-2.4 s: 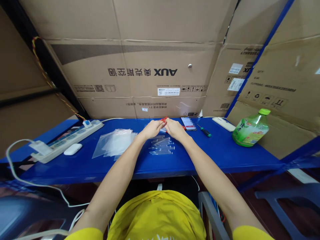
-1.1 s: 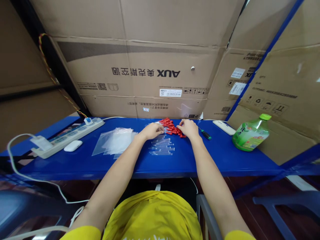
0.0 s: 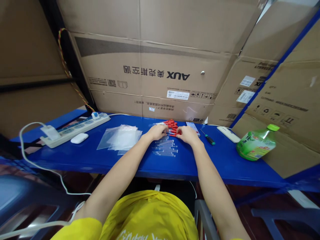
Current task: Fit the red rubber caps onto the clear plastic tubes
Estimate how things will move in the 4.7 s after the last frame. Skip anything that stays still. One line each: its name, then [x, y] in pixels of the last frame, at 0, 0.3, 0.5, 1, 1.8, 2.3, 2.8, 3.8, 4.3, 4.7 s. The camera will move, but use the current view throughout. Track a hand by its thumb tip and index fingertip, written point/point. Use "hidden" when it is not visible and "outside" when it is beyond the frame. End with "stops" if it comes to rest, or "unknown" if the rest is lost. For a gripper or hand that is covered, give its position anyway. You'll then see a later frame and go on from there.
left hand: [165, 135]/[167, 133] [160, 134]/[163, 132] [164, 130]/[165, 128] [169, 127]/[171, 127] [168, 127]/[169, 129] [169, 126]/[170, 129] [168, 126]/[169, 127] [169, 128]/[170, 130] [171, 127]/[173, 129] [169, 127]/[170, 129]
right hand: [177, 135]/[177, 134] [177, 134]/[176, 133] [174, 131]/[173, 130] [171, 127]/[171, 126] stops

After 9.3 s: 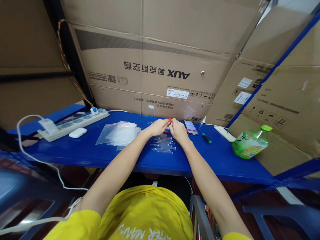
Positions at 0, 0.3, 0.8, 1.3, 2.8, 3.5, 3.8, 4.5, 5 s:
clear tube with red rubber cap: [170, 120] [170, 120] [174, 120] [186, 118] hidden hidden hidden hidden hidden
left hand: [170, 124]/[169, 128] [169, 123]/[168, 128] [174, 118]/[172, 126] [171, 119]/[165, 125] [165, 126]/[165, 127] [168, 126]/[172, 127] stops
right hand: [171, 124]/[170, 125] [171, 123]/[169, 125] [175, 117]/[176, 124] [186, 113]/[184, 118] [168, 129]/[168, 126] [169, 127]/[170, 127] stops

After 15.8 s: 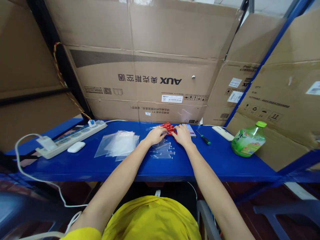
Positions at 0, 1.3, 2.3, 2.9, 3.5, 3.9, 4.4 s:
left hand: [166, 134]/[168, 134] [163, 135]/[162, 126] [163, 135]/[164, 128] [160, 132]/[160, 131] [164, 130]/[165, 132] [165, 130]/[165, 134] [168, 128]/[167, 133]
right hand: [172, 132]/[173, 131] [173, 135]/[175, 133] [172, 134]/[172, 130] [165, 134]/[166, 133] [166, 130]/[167, 129] [166, 130]/[167, 130] [170, 128]/[168, 129]

